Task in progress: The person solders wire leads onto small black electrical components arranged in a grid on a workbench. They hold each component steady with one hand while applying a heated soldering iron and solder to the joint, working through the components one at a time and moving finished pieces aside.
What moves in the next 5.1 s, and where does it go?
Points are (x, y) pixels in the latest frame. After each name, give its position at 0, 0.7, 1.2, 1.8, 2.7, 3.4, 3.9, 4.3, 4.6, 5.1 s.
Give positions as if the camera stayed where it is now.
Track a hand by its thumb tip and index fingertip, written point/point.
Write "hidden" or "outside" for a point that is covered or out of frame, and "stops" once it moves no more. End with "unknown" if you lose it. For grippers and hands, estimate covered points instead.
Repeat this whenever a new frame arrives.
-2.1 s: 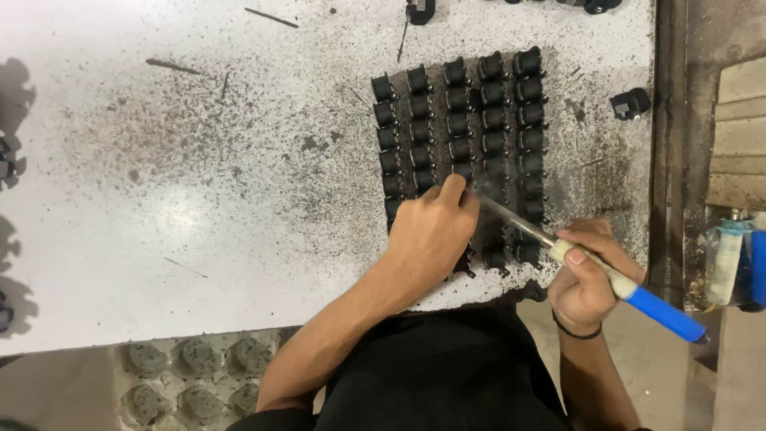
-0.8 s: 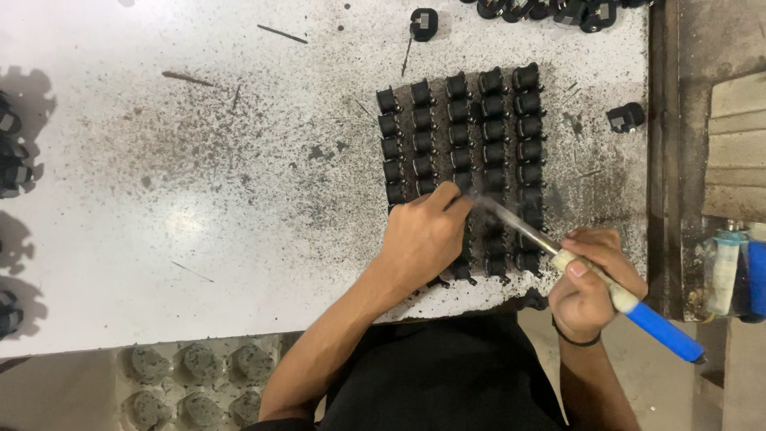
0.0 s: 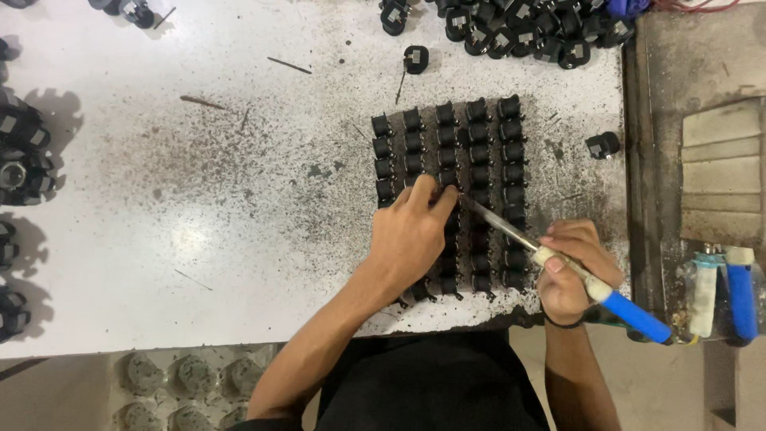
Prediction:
soldering iron with blue and cream handle: (567, 269) (568, 265) (568, 266) (578, 267) (568, 244) (574, 253) (581, 253) (579, 253) (576, 233) (570, 230)
thin solder wire: hidden hidden hidden hidden hidden hidden hidden hidden (347, 276) (348, 304)
left hand: (437, 211)/(454, 187) (446, 220)/(449, 210) (441, 214)/(454, 199) (447, 205)/(450, 199) (443, 195)/(452, 179) (444, 206)/(452, 189) (442, 207)/(450, 186) (442, 203)/(450, 186) (439, 136)/(449, 115) (439, 179)/(450, 164)
right hand: (554, 263)/(553, 238) (552, 257)/(547, 234) (557, 258)/(551, 236) (569, 255)/(562, 234) (551, 237)/(546, 216) (562, 245)/(555, 226) (568, 243)/(561, 224) (571, 241)/(564, 223) (566, 226)/(563, 207) (557, 223)/(552, 206)

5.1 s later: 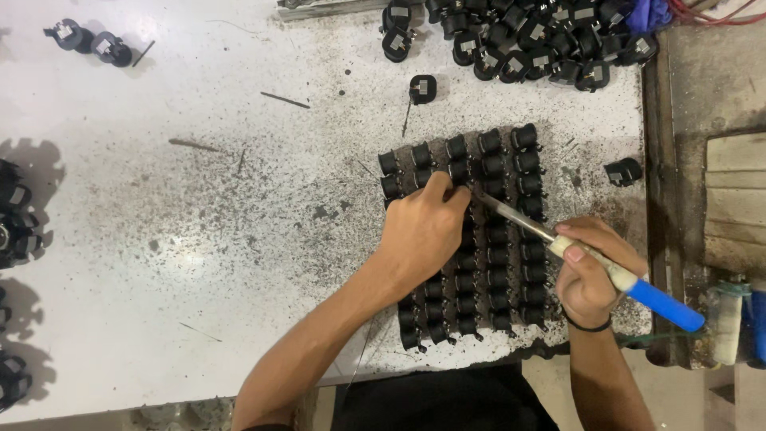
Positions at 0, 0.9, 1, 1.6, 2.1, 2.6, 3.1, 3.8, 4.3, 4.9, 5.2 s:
soldering iron with blue and cream handle: (589, 260) (594, 261) (588, 259) (618, 260) (586, 233) (582, 232) (586, 228) (586, 228) (588, 204) (576, 202) (580, 199)
thin solder wire: (363, 347) (371, 344) (371, 344) (374, 346) (364, 337) (365, 340) (368, 338) (367, 338) (366, 324) (358, 321) (359, 319)
left hand: (450, 209)/(460, 193) (454, 209)/(461, 195) (454, 207)/(461, 193) (457, 206)/(463, 196) (438, 190)/(461, 154) (447, 183)/(459, 165) (453, 188)/(462, 169) (451, 177)/(453, 172) (432, 95)/(454, 83) (450, 153)/(458, 141) (445, 154)/(464, 136)
right hand: (575, 253)/(568, 233) (579, 253)/(572, 231) (580, 252)/(572, 234) (605, 248)/(598, 226) (571, 224)/(562, 209) (568, 223)/(559, 206) (576, 217)/(567, 200) (571, 220)/(563, 203) (571, 192)/(570, 174) (558, 193)/(558, 172) (560, 189)/(558, 170)

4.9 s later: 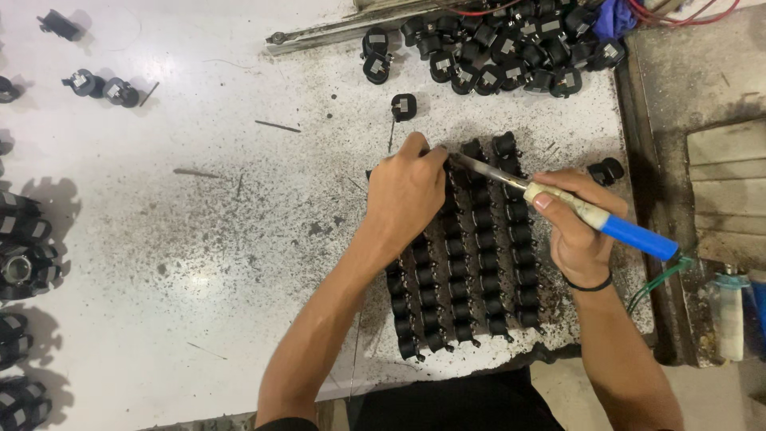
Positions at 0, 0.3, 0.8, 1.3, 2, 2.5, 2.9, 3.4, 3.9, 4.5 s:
soldering iron with blue and cream handle: (563, 204) (566, 200) (564, 200) (567, 204) (607, 193) (601, 197) (600, 199) (602, 193) (605, 197) (618, 201)
thin solder wire: (358, 333) (359, 331) (360, 332) (362, 336) (366, 339) (377, 309) (375, 321) (379, 316) stops
left hand: (437, 165)/(444, 153) (432, 166)/(449, 148) (434, 170)/(437, 164) (436, 169)/(439, 160) (444, 159)/(440, 155) (459, 149)/(475, 130) (463, 163)/(468, 150) (465, 156)/(466, 157) (463, 160)/(464, 158) (468, 152)/(464, 150)
right hand: (544, 196)/(542, 176) (545, 192)/(542, 174) (542, 191)/(538, 174) (550, 193)/(545, 174) (620, 183)/(585, 165) (581, 182)/(575, 169) (577, 184)/(570, 169) (584, 179)/(575, 167) (588, 183)/(577, 173) (601, 188)/(587, 179)

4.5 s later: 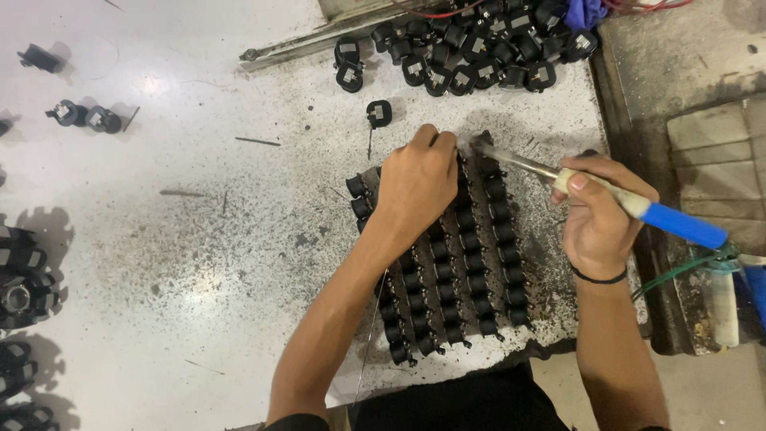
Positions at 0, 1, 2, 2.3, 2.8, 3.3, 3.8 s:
soldering iron with blue and cream handle: (601, 193) (590, 213) (588, 216) (606, 248) (594, 244) (595, 239) (599, 247)
thin solder wire: (373, 318) (370, 332) (373, 334) (367, 343) (371, 354) stops
left hand: (450, 153)/(445, 151) (446, 187)/(458, 169) (456, 175)/(455, 168) (444, 193)/(446, 178) (455, 206)/(463, 193) (455, 210)/(461, 196) (452, 204)/(459, 197)
right hand: (582, 180)/(569, 172) (573, 200)/(563, 188) (569, 203)/(559, 194) (588, 227)/(578, 216) (574, 232)/(563, 221) (577, 228)/(567, 217) (581, 229)/(572, 221)

